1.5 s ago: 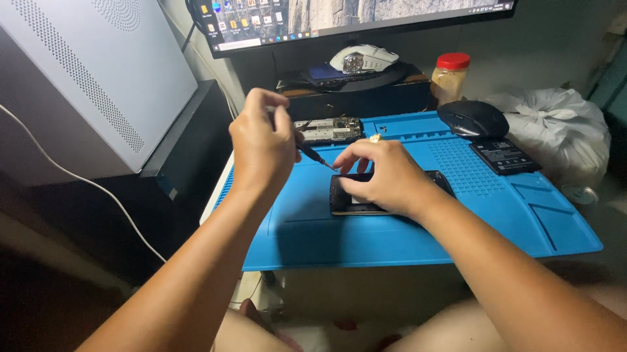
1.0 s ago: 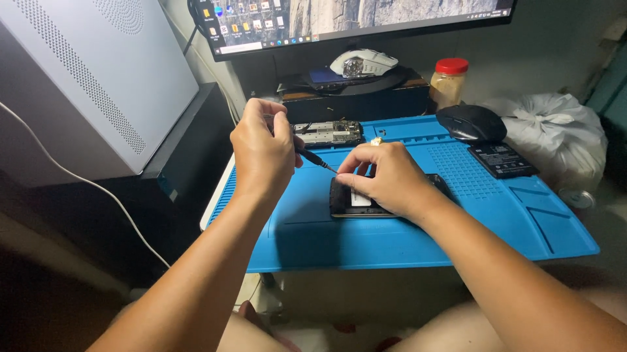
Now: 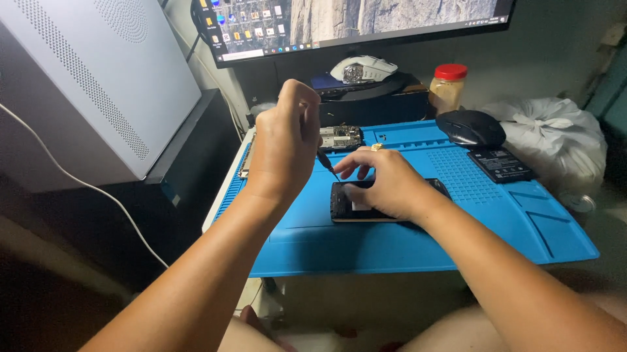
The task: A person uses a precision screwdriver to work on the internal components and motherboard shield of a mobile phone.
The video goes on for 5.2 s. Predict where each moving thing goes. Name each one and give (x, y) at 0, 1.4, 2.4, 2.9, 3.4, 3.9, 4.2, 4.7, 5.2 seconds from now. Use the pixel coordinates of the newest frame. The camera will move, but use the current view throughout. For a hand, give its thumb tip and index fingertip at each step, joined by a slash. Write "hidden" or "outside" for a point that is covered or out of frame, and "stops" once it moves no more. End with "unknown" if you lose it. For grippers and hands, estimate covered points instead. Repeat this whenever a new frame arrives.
black precision screwdriver: (319, 152) (353, 151) (349, 151) (347, 152) (334, 164) (282, 198) (282, 198) (279, 182) (270, 161)
black phone with back cover removed: (392, 200) (392, 200) (392, 200) (392, 200) (392, 200) (392, 200) (388, 201) (376, 201) (326, 195)
left hand: (311, 106)/(316, 101) (355, 135)/(373, 136) (346, 142)/(363, 130) (344, 140)/(361, 129) (328, 139)/(348, 124) (269, 161)/(281, 155) (268, 159)/(281, 153) (258, 154)/(270, 152) (261, 151)/(249, 145)
right hand: (347, 190)/(338, 173) (353, 182)/(347, 178) (352, 179)/(347, 176) (352, 182)/(348, 179) (352, 181)/(344, 177) (333, 192)/(339, 187) (383, 226)/(391, 182) (353, 224)/(357, 172) (310, 214)/(315, 169)

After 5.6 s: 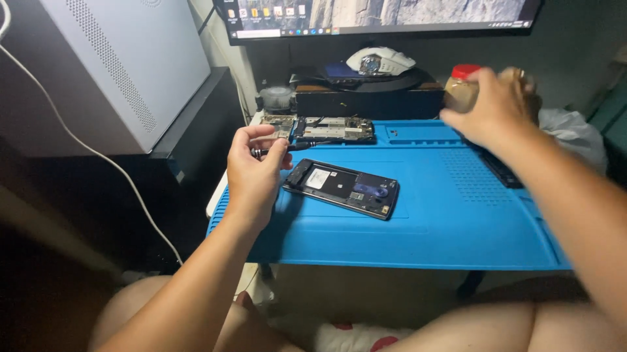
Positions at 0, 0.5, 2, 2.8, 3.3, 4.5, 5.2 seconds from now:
black wireless mouse: (484, 130) (482, 131) (441, 164) (442, 164) (437, 165) (457, 124) (438, 167)
right hand: (440, 117)/(471, 80) (455, 138)/(473, 94) (425, 169)/(417, 149) (425, 165)/(418, 149) (422, 168)/(413, 150) (468, 109)/(448, 86) (409, 172)/(411, 151)

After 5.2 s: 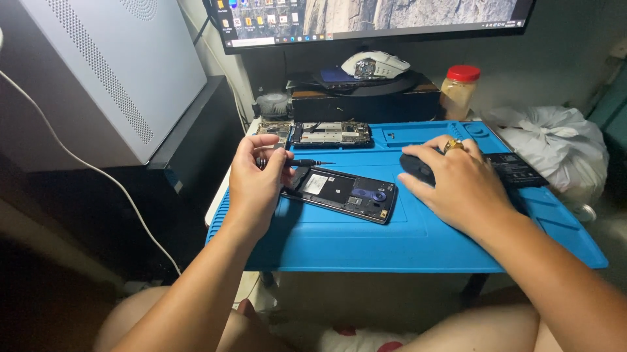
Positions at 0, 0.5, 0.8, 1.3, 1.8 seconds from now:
right hand: (406, 176)/(408, 155) (418, 174)/(405, 156) stops

